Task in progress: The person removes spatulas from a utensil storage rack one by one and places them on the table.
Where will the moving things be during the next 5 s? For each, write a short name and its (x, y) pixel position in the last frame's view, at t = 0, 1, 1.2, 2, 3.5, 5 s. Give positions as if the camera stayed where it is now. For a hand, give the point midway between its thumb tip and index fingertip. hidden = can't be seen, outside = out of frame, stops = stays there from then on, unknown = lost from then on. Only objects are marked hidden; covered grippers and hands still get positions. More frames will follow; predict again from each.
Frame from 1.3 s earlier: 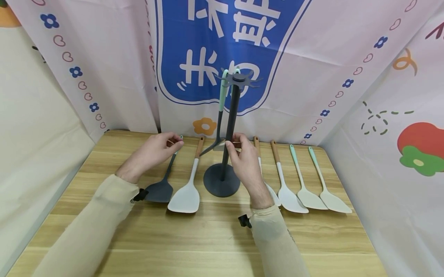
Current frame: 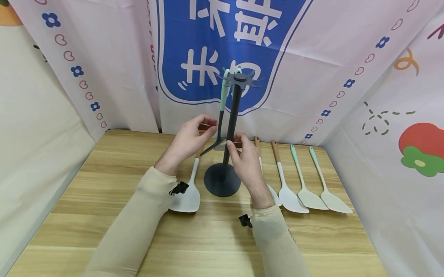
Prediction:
large dark gray spatula with mint handle: (221, 118) (219, 117) (217, 115) (207, 113) (171, 127) (141, 146)
left hand: (210, 126) (215, 124) (214, 122) (204, 120) (170, 128) (140, 143)

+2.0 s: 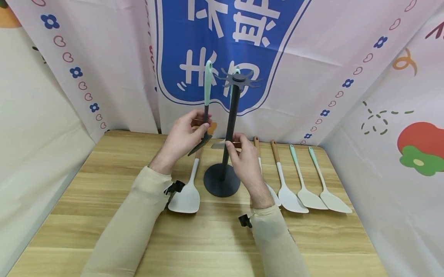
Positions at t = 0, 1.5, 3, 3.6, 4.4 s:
large dark gray spatula with mint handle: (206, 113) (170, 128) (141, 147) (143, 158) (143, 165)
left hand: (203, 121) (169, 129) (139, 144) (141, 154) (142, 159)

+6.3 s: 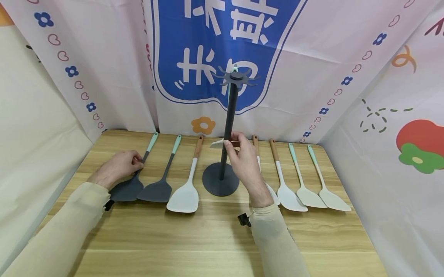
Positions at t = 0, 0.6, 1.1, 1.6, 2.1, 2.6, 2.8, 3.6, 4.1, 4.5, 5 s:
white spatula with mint handle: (228, 112) (228, 112) (228, 112) (228, 112) (228, 112) (228, 112) (228, 112) (226, 112) (220, 112) (211, 107) (208, 103)
left hand: (136, 162) (149, 149) (169, 142) (188, 139) (203, 142) (212, 145) (212, 145) (206, 143) (196, 137) (182, 130) (179, 131)

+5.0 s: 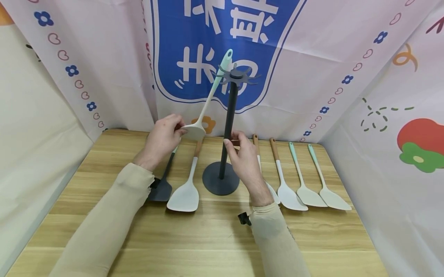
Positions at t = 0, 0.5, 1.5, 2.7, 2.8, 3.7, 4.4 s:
white spatula with mint handle: (207, 102) (200, 108) (179, 121) (146, 140) (144, 141) (119, 159) (118, 159)
left hand: (179, 130) (169, 132) (152, 145) (118, 163) (114, 165) (94, 176) (105, 176)

